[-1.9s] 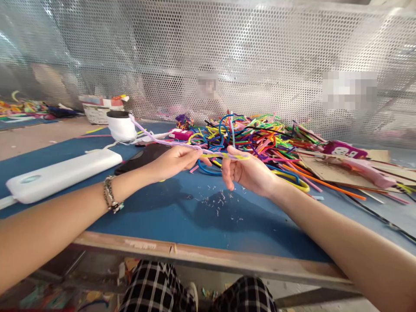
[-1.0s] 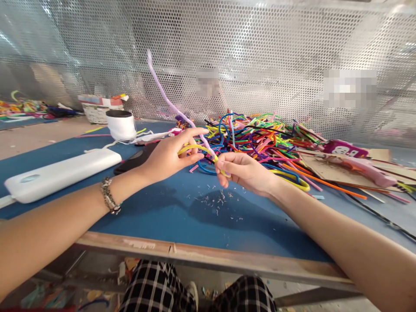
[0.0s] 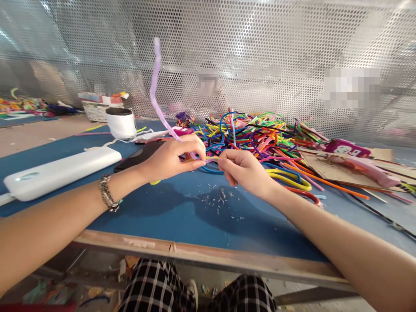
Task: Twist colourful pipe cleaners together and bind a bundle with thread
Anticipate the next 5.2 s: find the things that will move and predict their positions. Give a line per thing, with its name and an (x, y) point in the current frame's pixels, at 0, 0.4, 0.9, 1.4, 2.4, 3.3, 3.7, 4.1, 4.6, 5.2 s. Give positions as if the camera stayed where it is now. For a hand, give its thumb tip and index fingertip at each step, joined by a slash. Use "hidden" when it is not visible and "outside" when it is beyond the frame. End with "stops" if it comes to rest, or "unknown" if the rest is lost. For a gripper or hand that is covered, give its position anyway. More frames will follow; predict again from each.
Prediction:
lilac pipe cleaner: (159, 111) (144, 109) (129, 123) (168, 127) (196, 113) (187, 156) (204, 155) (157, 179) (202, 154) (209, 159)
yellow pipe cleaner: (187, 159) (204, 155) (193, 130) (181, 129) (207, 123) (197, 156) (214, 157) (201, 157) (211, 157) (209, 163)
left hand: (205, 162)/(201, 166) (204, 160)/(204, 163) (192, 136)/(205, 130) unknown
right hand: (219, 163)/(224, 173) (216, 160)/(223, 172) (216, 161)/(218, 171) (221, 157)/(226, 169) (237, 142)/(231, 146) (217, 162)/(216, 171) (217, 164)/(213, 159) (222, 161)/(219, 166) (221, 152)/(222, 170) (219, 160)/(222, 168)

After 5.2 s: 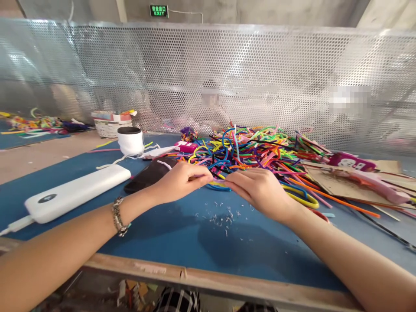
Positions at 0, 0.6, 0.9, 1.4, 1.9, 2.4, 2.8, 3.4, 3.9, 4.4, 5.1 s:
lilac pipe cleaner: (216, 180) (215, 181) (214, 165) (258, 127) (219, 173) (250, 197) (228, 142) (226, 117) (214, 153) (222, 156) (256, 208)
yellow pipe cleaner: (216, 184) (218, 188) (214, 176) (200, 162) (217, 189) (189, 177) (200, 145) (215, 109) (205, 150) (210, 207) (258, 214)
left hand: (212, 177)/(208, 188) (212, 177)/(210, 183) (206, 168)/(205, 176) (192, 158)/(191, 167) (217, 183)/(213, 190) (187, 167)/(191, 178) (217, 145)/(222, 142) (208, 87)/(232, 94) (181, 125)/(182, 136) (181, 155)/(178, 165) (248, 219)/(243, 211)
right hand: (226, 182)/(229, 188) (230, 176)/(232, 195) (255, 157)/(256, 176) (327, 98)/(327, 117) (229, 186)/(219, 175) (266, 193)/(261, 199) (238, 152)/(239, 159) (226, 131)/(224, 149) (265, 183)/(272, 198) (276, 193)/(289, 211) (284, 208)/(273, 217)

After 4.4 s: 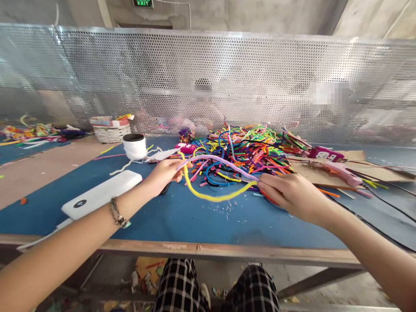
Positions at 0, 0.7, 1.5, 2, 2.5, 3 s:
lilac pipe cleaner: (221, 160) (249, 198) (228, 206) (231, 214) (210, 199) (216, 211)
yellow pipe cleaner: (214, 199) (250, 202) (228, 218) (223, 216) (209, 216) (215, 212)
left hand: (188, 161)/(186, 169) (242, 206)/(239, 201) (194, 206)/(201, 207) (192, 207)/(194, 210) (180, 196)/(182, 200) (203, 213)/(203, 214)
right hand: (260, 186)/(270, 197) (267, 196)/(261, 203) (269, 208)/(262, 211) (266, 204)/(251, 196) (231, 211)/(223, 196) (227, 213)/(227, 218)

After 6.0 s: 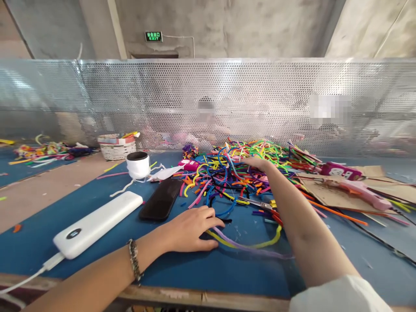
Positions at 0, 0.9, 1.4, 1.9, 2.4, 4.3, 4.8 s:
lilac pipe cleaner: (247, 249) (256, 251) (251, 250) (244, 247) (243, 246) (221, 234) (225, 238)
yellow pipe cleaner: (240, 246) (243, 246) (243, 246) (241, 245) (240, 245) (216, 235) (219, 238)
right hand: (241, 156)/(243, 160) (277, 130)/(271, 134) (256, 148)/(257, 146) (255, 155)/(256, 156) (247, 146)/(244, 144) unknown

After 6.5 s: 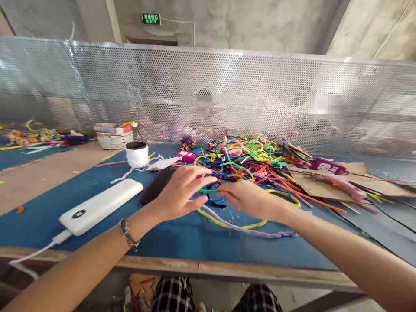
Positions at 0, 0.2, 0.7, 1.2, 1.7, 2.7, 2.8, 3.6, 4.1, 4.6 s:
lilac pipe cleaner: (244, 231) (234, 230) (228, 196) (246, 201) (248, 197) (257, 236) (263, 239) (237, 193) (234, 193) (229, 194)
yellow pipe cleaner: (234, 227) (221, 226) (228, 200) (222, 198) (229, 194) (218, 174) (222, 179) (223, 175) (221, 173) (214, 179)
green pipe cleaner: (209, 192) (217, 208) (231, 200) (229, 201) (237, 201) (209, 164) (211, 168) (215, 176) (212, 177) (209, 179)
left hand: (207, 200)/(215, 183) (211, 223)/(217, 206) (209, 198)/(207, 207) (192, 196)/(181, 204) (213, 194)/(203, 208) (226, 166)/(239, 177) (221, 162)/(236, 174) (212, 157)/(215, 169) (207, 161)/(213, 169) (196, 160)/(203, 165)
right hand: (223, 193)/(222, 200) (223, 211)/(221, 212) (242, 204)/(240, 217) (271, 210)/(272, 219) (245, 224)/(239, 179) (220, 190)/(224, 201) (223, 192)/(224, 202) (231, 191)/(226, 206) (233, 196)/(230, 208) (232, 202)/(222, 184)

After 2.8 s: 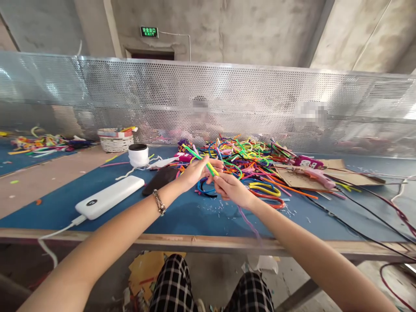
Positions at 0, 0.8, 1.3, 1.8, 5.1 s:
lilac pipe cleaner: (239, 209) (222, 178) (221, 179) (217, 181) (197, 178)
yellow pipe cleaner: (209, 167) (211, 165) (210, 164) (204, 170) (197, 169)
green pipe cleaner: (202, 160) (205, 168) (204, 168) (202, 171) (195, 171)
left hand: (210, 155)/(222, 165) (203, 152)/(206, 162) (200, 156)/(204, 162) (191, 156)/(196, 159) (205, 199)/(210, 202)
right hand: (211, 177)/(212, 186) (218, 178)/(215, 191) (220, 183)/(218, 193) (220, 188)/(213, 176) (254, 126)/(249, 129)

